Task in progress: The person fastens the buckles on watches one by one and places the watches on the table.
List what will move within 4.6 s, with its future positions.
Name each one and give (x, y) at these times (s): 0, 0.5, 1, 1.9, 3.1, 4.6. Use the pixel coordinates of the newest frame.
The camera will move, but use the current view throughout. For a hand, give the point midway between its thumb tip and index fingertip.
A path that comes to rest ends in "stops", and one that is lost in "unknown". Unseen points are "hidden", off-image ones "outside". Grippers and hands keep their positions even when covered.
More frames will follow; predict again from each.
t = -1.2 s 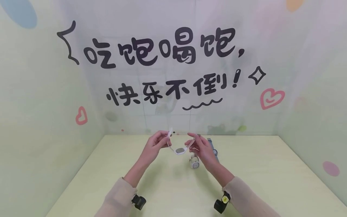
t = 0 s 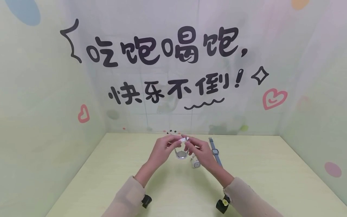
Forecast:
right hand: (179, 141) (177, 147) (176, 147) (177, 148) (179, 148) (181, 143)

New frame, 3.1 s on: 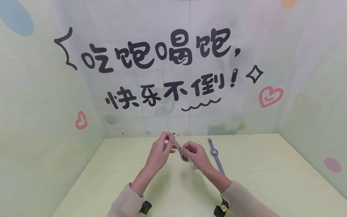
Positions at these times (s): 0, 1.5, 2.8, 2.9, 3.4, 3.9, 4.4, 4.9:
white watch: (184, 155) (182, 150) (180, 155) (181, 152) (179, 154) (178, 151) stops
left hand: (169, 139) (175, 145) (176, 145) (177, 146) (176, 146) (175, 144) stops
right hand: (176, 150) (178, 145) (179, 141) (179, 141) (181, 140) (179, 140) (179, 142) (180, 144)

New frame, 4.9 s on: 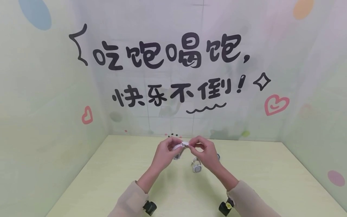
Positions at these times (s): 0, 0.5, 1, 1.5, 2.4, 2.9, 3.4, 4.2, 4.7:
right hand: (184, 146) (185, 147) (186, 148) (183, 148) (178, 148) (177, 150) (179, 148) stops

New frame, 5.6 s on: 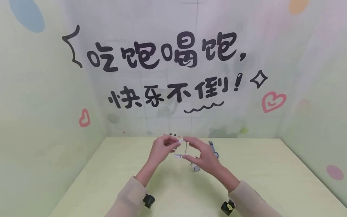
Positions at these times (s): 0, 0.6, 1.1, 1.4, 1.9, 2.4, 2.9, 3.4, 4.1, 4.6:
white watch: (180, 149) (181, 145) (179, 149) (179, 154) (178, 161) stops
left hand: (175, 142) (174, 142) (171, 148) (171, 153) (171, 160) (171, 160) (175, 155) (188, 157) (208, 166) (215, 175)
right hand: (178, 147) (178, 142) (176, 145) (175, 150) (174, 158) (176, 158) (183, 151) (192, 146) (202, 145) (206, 147)

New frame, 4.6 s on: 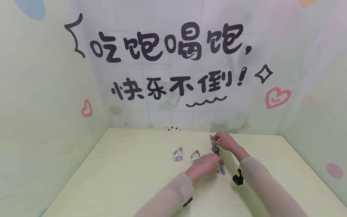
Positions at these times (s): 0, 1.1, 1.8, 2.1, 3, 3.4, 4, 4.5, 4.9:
blue watch: (216, 149) (217, 150) (219, 143) (221, 137) (212, 131) (209, 134) (207, 141) (199, 143) (193, 150)
left hand: (216, 169) (216, 175) (217, 173) (220, 167) (188, 130) (184, 127) (183, 127) (183, 128) (185, 133)
right hand: (208, 141) (212, 146) (214, 136) (215, 130) (209, 122) (206, 125) (201, 128) (201, 127) (196, 130)

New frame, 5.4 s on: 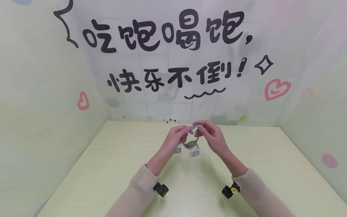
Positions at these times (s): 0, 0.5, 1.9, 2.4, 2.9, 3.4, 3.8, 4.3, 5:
blue watch: (190, 144) (189, 144) (193, 138) (194, 146) (191, 154) (194, 151) (194, 144) (192, 143) (191, 148)
left hand: (186, 130) (186, 131) (187, 131) (185, 135) (184, 136) (185, 131) (184, 133) (178, 128) (182, 129)
right hand: (191, 126) (189, 128) (187, 134) (184, 139) (181, 146) (183, 142) (184, 137) (182, 136) (185, 139)

